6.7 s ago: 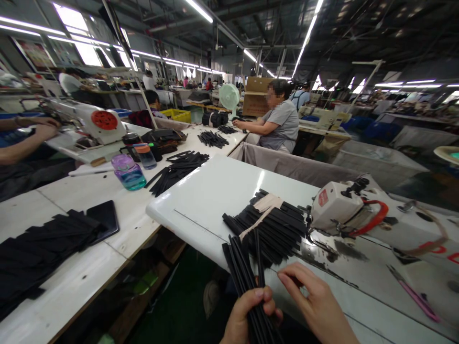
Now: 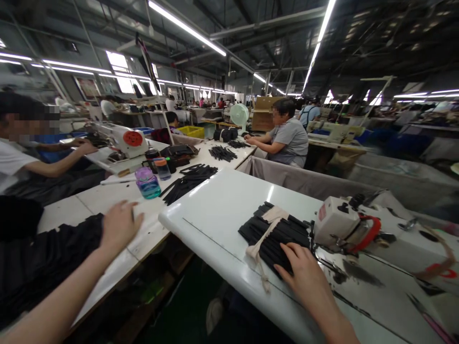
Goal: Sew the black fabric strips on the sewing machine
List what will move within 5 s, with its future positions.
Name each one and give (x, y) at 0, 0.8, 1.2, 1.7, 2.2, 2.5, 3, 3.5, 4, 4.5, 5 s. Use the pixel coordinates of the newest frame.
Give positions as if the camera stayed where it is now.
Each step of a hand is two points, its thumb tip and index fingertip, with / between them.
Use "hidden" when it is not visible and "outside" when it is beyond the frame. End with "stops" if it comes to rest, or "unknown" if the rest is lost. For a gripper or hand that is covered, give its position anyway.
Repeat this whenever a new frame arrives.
beige cloth tie: (266, 233) (245, 239) (245, 242) stops
bunch of black fabric strips: hidden hidden hidden (247, 303) (239, 311) (232, 304) (233, 302) (237, 301) (238, 305) stops
left hand: (168, 212)/(163, 209) (226, 256)/(231, 256) (244, 294)/(247, 302) (251, 295)/(255, 298) (247, 290)/(252, 304) (239, 285)/(246, 297) (238, 286)/(242, 313) (242, 285)/(245, 309) (249, 295)/(253, 298) (247, 288)/(254, 305) (252, 296)/(256, 308)
right hand: (280, 259)/(280, 246) (267, 271)/(264, 261) (269, 272)/(268, 265) (267, 323)/(261, 302) (268, 305)/(263, 282) (275, 306)/(267, 281) (251, 292)/(250, 276) (256, 312)/(248, 297) (270, 292)/(268, 276) (265, 305)/(260, 287) (267, 284)/(268, 272)

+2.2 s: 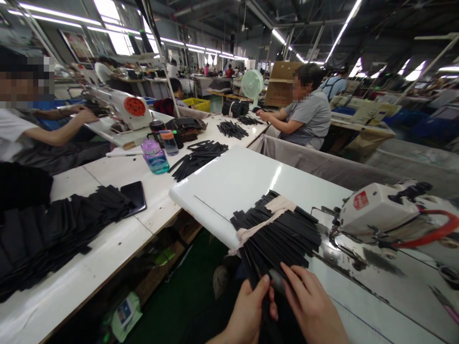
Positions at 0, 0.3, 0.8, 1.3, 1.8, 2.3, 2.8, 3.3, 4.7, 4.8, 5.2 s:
bunch of black fabric strips: (258, 290) (250, 282) (252, 282) (256, 281) (256, 283) (258, 284) (258, 284) (262, 286) (258, 281) stops
left hand: (269, 272)/(269, 283) (260, 268)/(262, 276) (259, 268)/(260, 291) (262, 267)/(263, 287) (269, 277)/(270, 277) (268, 271)/(272, 285) (271, 277)/(273, 286) (272, 277)/(277, 277) (272, 282)/(271, 284) (275, 285)/(271, 285) (275, 284)/(272, 281)
right hand: (288, 287)/(282, 265) (297, 289)/(289, 265) (270, 273)/(268, 258) (277, 294)/(268, 278) (291, 275)/(286, 259) (286, 288)/(280, 269) (287, 267)/(287, 255) (283, 305)/(275, 285) (293, 270)/(292, 267) (289, 263)/(288, 260) (295, 276)/(294, 275)

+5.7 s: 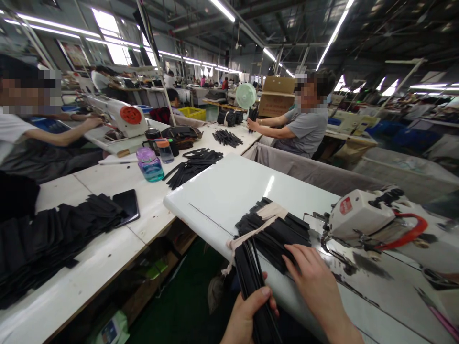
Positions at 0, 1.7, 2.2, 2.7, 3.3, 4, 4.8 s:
bunch of black fabric strips: (255, 290) (253, 287) (257, 285) (250, 279) (248, 281) (250, 284) hidden
left hand: (267, 285)/(266, 283) (260, 287)/(265, 280) (258, 280)/(267, 279) (249, 276)/(262, 266) (256, 289)/(259, 279) (253, 287)/(258, 279) unknown

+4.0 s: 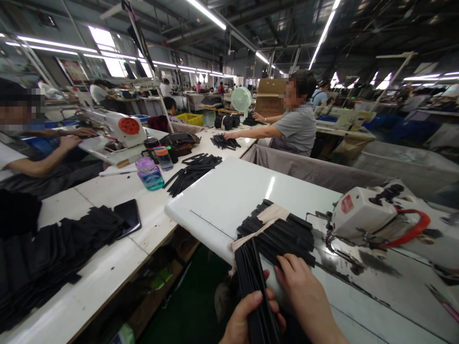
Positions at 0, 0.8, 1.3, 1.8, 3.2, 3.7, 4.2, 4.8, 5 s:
bunch of black fabric strips: (255, 290) hidden hidden outside hidden hidden hidden hidden hidden

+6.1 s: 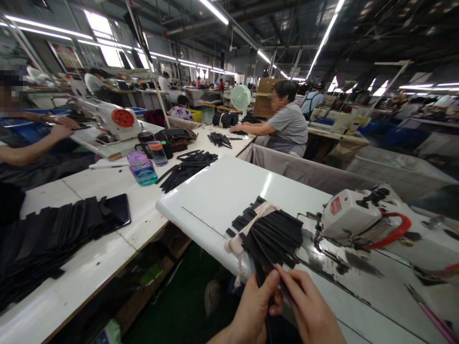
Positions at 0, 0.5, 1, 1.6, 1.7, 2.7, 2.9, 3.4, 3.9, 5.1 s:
bunch of black fabric strips: (263, 290) (248, 290) (250, 287) stops
left hand: (274, 267)/(274, 272) (255, 278)/(259, 290) (257, 271)/(259, 288) (262, 269)/(264, 274) (265, 269)/(265, 283) (264, 271)/(261, 275) (267, 266)/(262, 263) (265, 271)/(261, 282) (266, 274)/(263, 282) (265, 273)/(261, 272)
right hand: (292, 296)/(278, 268) (271, 264)/(266, 257) (275, 285)/(266, 281) (277, 276)/(271, 271) (274, 284)/(270, 292) (280, 257)/(269, 246) (278, 271)/(269, 259) (283, 245)/(282, 236) (285, 255)/(281, 242) (278, 251)/(273, 246)

